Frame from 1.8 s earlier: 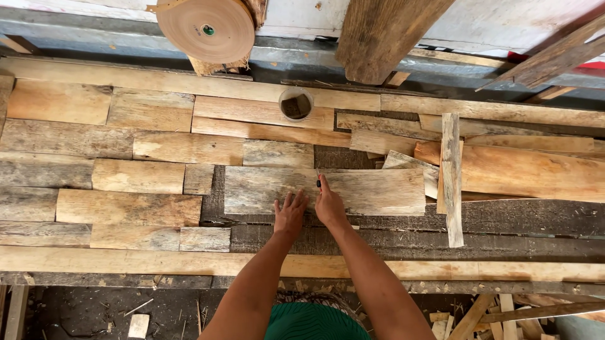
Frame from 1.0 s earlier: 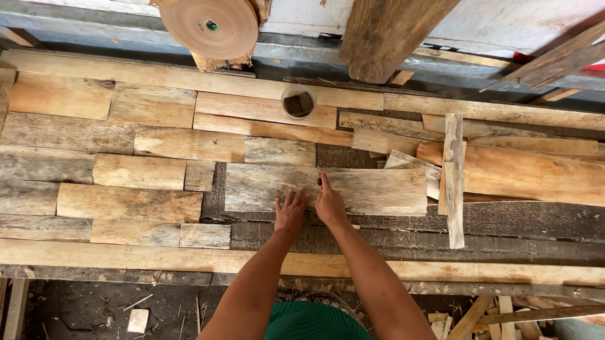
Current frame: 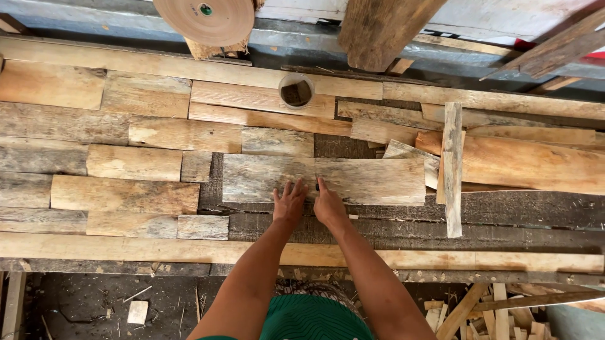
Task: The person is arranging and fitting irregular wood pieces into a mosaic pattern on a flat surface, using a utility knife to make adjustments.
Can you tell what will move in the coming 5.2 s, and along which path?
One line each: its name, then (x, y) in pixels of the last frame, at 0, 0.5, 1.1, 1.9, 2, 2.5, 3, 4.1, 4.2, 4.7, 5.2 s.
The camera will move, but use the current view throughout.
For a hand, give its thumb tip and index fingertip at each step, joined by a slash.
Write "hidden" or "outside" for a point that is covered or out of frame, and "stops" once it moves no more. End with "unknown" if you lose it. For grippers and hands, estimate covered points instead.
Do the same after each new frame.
red utility knife: (318, 185) (318, 205) (322, 217) (320, 178) (320, 178) (317, 191) (317, 221) (357, 200) (361, 200) (411, 185) (387, 194)
grey mottled wood piece: (268, 179) (269, 180) (269, 179) (270, 179) (270, 180) (269, 180) (268, 179) (272, 185) (273, 184) (280, 182) (280, 182)
pale tan wood piece: (371, 181) (371, 181) (371, 181) (371, 181) (371, 181) (371, 181) (371, 181) (373, 182) (377, 182) (426, 166) (429, 159)
left hand: (297, 207)/(306, 184) (298, 210)/(307, 185) (296, 205)/(306, 184) (298, 204)/(307, 184) (298, 204)/(306, 185) (298, 209)/(307, 184) (297, 206)/(306, 184) (303, 225)/(305, 208) (304, 223)/(306, 207) (323, 220)/(323, 200) (329, 222)/(329, 202)
right hand: (318, 198)/(322, 178) (317, 220)/(322, 198) (322, 230)/(326, 208) (320, 190)/(325, 169) (319, 190)/(325, 169) (317, 205)/(322, 185) (315, 239)/(321, 216) (353, 207)/(353, 200) (358, 209)/(357, 201) (406, 193)/(404, 189) (388, 196)/(390, 191)

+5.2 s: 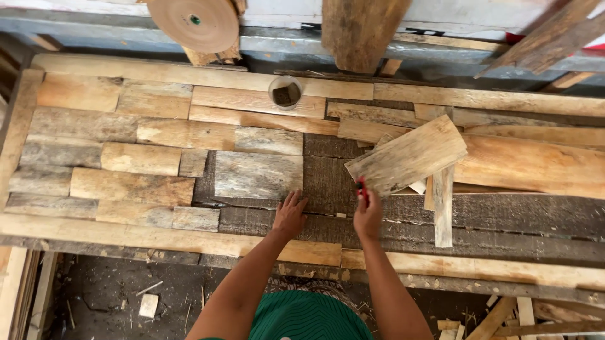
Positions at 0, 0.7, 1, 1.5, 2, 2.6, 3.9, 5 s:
red utility knife: (362, 191) (338, 192) (337, 197) stops
grey mottled wood piece: (259, 176) (251, 174) (252, 174) (253, 178) (246, 189) (245, 185) (242, 175) (246, 185)
left hand: (305, 217)/(306, 198) (247, 193)/(237, 176) (219, 184)/(202, 171) (199, 169)/(206, 178) (203, 182)/(202, 176) (199, 182)/(199, 178) (234, 188)/(234, 187) (236, 207)/(232, 177)
right hand: (363, 193)/(367, 188) (316, 196)/(321, 185) (292, 186)/(303, 177) (304, 174)/(296, 187) (288, 190)/(295, 180) (287, 195)/(293, 186) (236, 204)/(251, 176) (279, 193)/(300, 183)

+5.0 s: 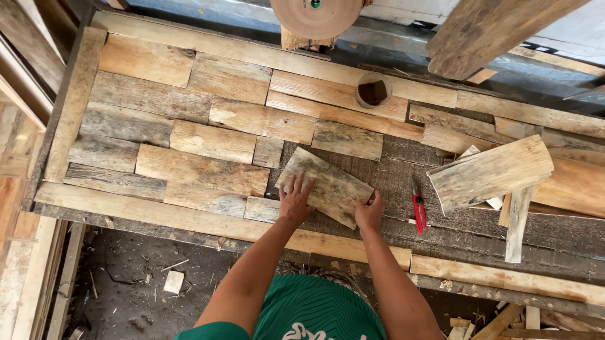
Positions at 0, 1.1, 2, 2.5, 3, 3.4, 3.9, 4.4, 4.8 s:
grey mottled wood piece: (324, 187) (326, 180) (326, 178) (326, 178) (324, 175) stops
left hand: (313, 209)/(313, 178) (306, 205)/(308, 178) (292, 199)/(308, 176) (293, 199)/(307, 176) (295, 197)/(306, 174) (293, 198)/(305, 175) (292, 198)/(306, 175) (297, 197)/(307, 177) (307, 201)/(306, 178)
right hand: (359, 199)/(378, 190) (366, 191)/(375, 178) (364, 183)/(372, 174) (363, 182)/(372, 173) (362, 181)/(370, 171) (362, 181)/(368, 172) (362, 181)/(367, 171) (361, 183)/(365, 171) (369, 189)/(375, 176)

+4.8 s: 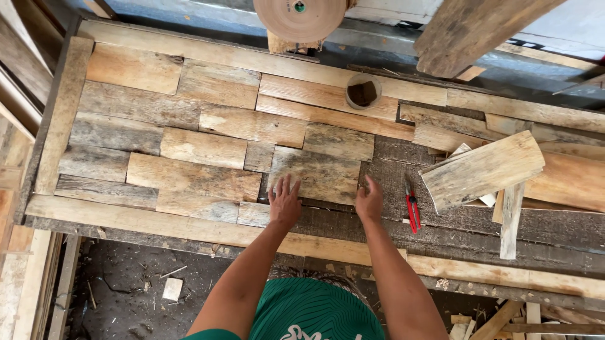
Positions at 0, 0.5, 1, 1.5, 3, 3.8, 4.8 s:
red utility knife: (412, 207) (410, 197) (396, 194) (371, 201) (269, 169) stops
grey mottled wood piece: (314, 175) (316, 173) (321, 172) (321, 174) (300, 171) stops
left hand: (299, 202)/(298, 180) (317, 209)/(314, 185) (323, 209)/(317, 185) (319, 211)/(318, 185) (235, 177)/(247, 156) stops
right hand: (361, 188)/(366, 176) (404, 210)/(420, 194) (391, 203)/(401, 194) (365, 202)/(370, 191) (268, 174)/(273, 174) (266, 174)/(271, 171) (262, 176)/(278, 166)

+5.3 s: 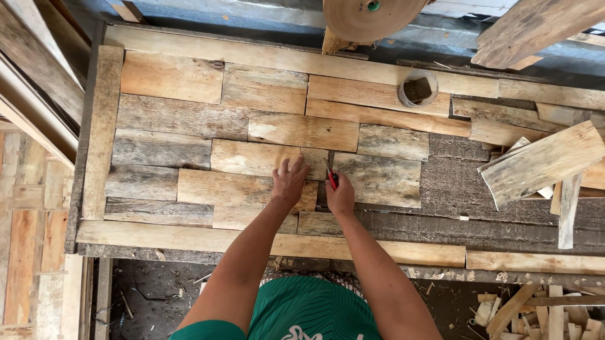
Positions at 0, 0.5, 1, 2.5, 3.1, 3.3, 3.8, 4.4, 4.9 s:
red utility knife: (332, 178) (335, 174) (329, 168) (325, 167) stops
right hand: (326, 181)/(333, 176) (330, 176)/(335, 172) (325, 179)/(335, 160) (323, 179)/(333, 158) (321, 178)/(333, 156) (320, 178)/(331, 157) (323, 176)/(335, 154) (321, 176)/(332, 154) (320, 178)/(330, 155)

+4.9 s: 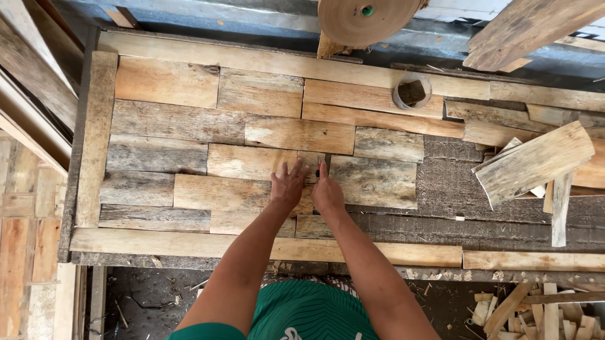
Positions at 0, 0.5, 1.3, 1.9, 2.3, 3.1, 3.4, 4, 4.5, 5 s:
red utility knife: (319, 172) (320, 172) (324, 171) (320, 169) (320, 170) (319, 172) (318, 175) (317, 182) (317, 190) (317, 196)
right hand: (316, 184)/(326, 162) (317, 188)/(327, 164) (324, 185)/(328, 164) (321, 182)/(326, 162) (320, 182)/(327, 162) (316, 186)/(324, 165) (316, 190)/(324, 168) (315, 197)/(323, 174) (316, 204)/(323, 182) (315, 210)/(324, 188)

